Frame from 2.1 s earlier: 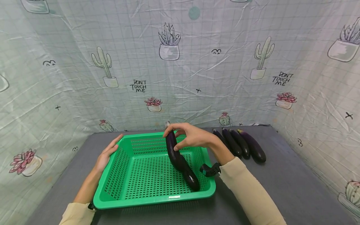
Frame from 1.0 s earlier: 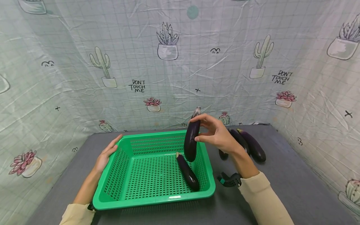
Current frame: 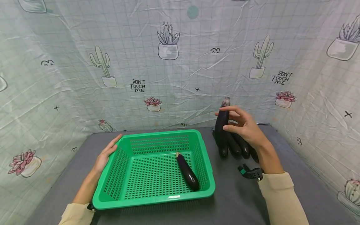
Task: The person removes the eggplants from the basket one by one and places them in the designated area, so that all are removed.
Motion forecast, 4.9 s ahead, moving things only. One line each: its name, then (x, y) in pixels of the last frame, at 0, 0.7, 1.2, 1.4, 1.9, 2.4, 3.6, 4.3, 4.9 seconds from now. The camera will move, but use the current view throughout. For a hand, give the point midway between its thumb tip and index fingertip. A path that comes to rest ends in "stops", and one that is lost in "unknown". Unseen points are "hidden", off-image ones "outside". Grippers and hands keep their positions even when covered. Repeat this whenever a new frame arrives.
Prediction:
dark purple eggplant: (222, 124) (244, 123) (252, 124) (257, 125) (264, 127) (268, 132) (263, 138) (261, 142) (260, 142)
right hand: (221, 118) (241, 114) (249, 116) (254, 118) (260, 120) (262, 127) (259, 134) (256, 138) (257, 137)

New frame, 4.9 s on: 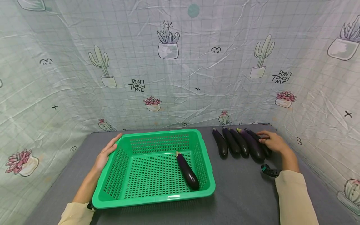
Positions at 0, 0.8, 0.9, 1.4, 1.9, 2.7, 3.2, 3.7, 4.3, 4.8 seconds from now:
right hand: (257, 137) (256, 123) (254, 121) (240, 118) (223, 121) (183, 143) (175, 157) (175, 168) (177, 172) (175, 168)

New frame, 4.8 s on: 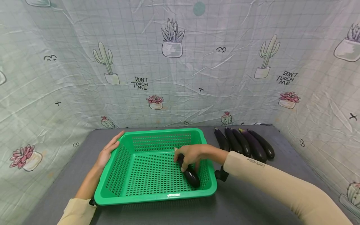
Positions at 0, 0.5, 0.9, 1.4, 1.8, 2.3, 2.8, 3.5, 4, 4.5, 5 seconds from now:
purple eggplant with pale green stem: (188, 170) (185, 165) (185, 162) (188, 158) (192, 150) (198, 141) (205, 136) (224, 128) (237, 124) (252, 124) (265, 125)
right hand: (177, 167) (174, 162) (174, 158) (180, 153) (186, 145) (196, 136) (205, 132) (224, 125) (237, 120) (251, 119) (260, 122)

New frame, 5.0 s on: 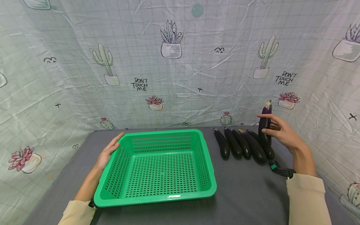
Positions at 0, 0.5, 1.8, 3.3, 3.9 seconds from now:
purple eggplant with pale green stem: (264, 125) (271, 128) (274, 139) (271, 143) (272, 144)
right hand: (259, 122) (267, 124) (270, 137) (269, 139) (273, 129)

